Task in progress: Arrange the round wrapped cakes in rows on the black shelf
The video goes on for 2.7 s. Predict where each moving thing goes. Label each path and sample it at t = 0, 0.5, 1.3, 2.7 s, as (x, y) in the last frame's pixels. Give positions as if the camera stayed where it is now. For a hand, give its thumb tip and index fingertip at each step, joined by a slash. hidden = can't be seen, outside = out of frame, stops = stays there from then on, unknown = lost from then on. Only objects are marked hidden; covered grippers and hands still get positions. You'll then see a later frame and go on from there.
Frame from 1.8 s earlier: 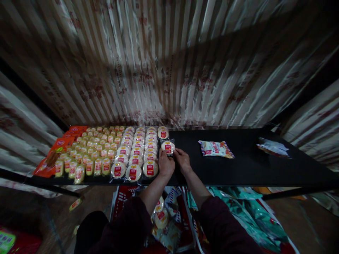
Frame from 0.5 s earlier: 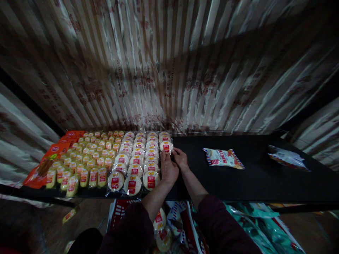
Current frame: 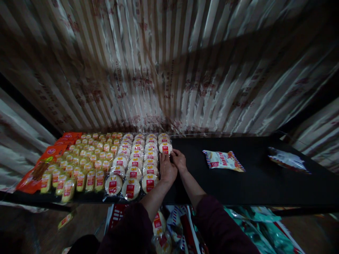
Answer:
round wrapped cake with red label: (165, 148) (165, 149) (165, 149) (161, 155)
left hand: (171, 165)/(169, 153) (170, 163)/(168, 153) (170, 164)/(168, 153) (161, 251)/(162, 229)
right hand: (172, 152)/(170, 150) (170, 152)/(170, 150) (172, 155)/(172, 150) (161, 230)/(156, 225)

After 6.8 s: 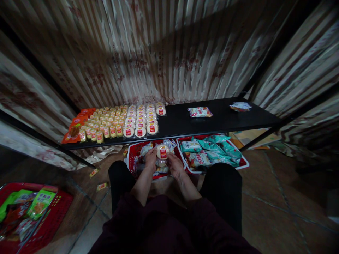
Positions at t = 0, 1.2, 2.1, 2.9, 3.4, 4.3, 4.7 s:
left hand: (157, 149)/(157, 149) (155, 150)/(154, 150) (161, 151)/(162, 152) (158, 155)/(157, 154) (160, 155)/(159, 153) (164, 158)/(163, 152) (165, 155)/(162, 149)

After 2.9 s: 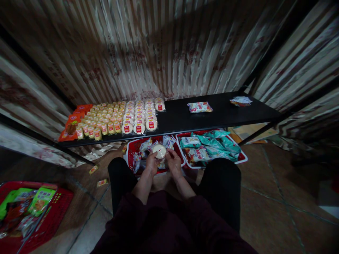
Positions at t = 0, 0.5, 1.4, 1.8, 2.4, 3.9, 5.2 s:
round wrapped cake with red label: (159, 151) (159, 150) (165, 149) (166, 147) (168, 135) (167, 118) (165, 114)
left hand: (158, 152)/(157, 150) (159, 151)/(158, 150) (164, 154)/(162, 148) (164, 151)/(161, 145) (163, 140)/(163, 134) (164, 124)/(165, 119) (165, 117)/(165, 116)
right hand: (167, 154)/(166, 150) (163, 154)/(160, 150) (169, 149)/(166, 149) (172, 147)/(169, 147) (174, 135)/(172, 134) (173, 120)/(172, 119) (170, 118)/(170, 115)

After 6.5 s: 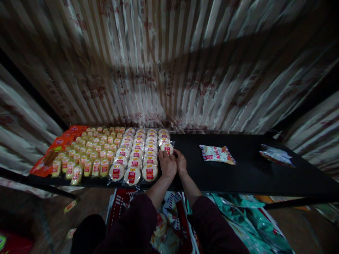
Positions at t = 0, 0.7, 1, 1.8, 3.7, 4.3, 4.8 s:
right hand: (172, 156)/(172, 151) (172, 155)/(171, 150) (171, 154)/(172, 150) (172, 156)/(171, 150) (162, 217)/(158, 211) (164, 222)/(160, 216) (163, 222)/(161, 218)

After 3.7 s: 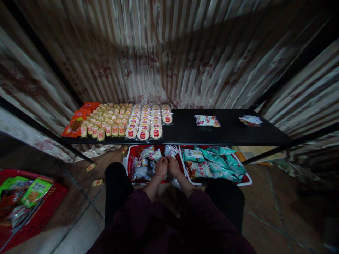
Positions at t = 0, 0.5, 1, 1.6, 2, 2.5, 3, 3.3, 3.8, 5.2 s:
round wrapped cake with red label: hidden hidden (161, 164) (164, 164) (163, 166) (165, 163) (164, 163) (162, 161) (163, 162) (167, 157)
right hand: (166, 161)/(163, 159) (167, 166)/(164, 163) (166, 165)/(165, 164) (170, 161)/(169, 158) (167, 162)/(167, 160) (169, 164)/(173, 160) unknown

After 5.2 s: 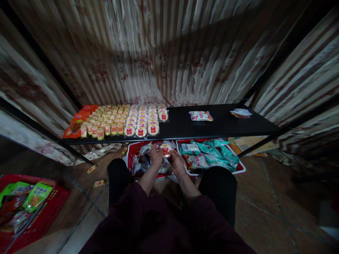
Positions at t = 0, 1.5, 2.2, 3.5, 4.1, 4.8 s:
right hand: (170, 151)/(170, 150) (166, 152)/(164, 147) (168, 151)/(168, 146) (163, 150)/(164, 145) (170, 148)/(167, 146) (173, 146)/(170, 146)

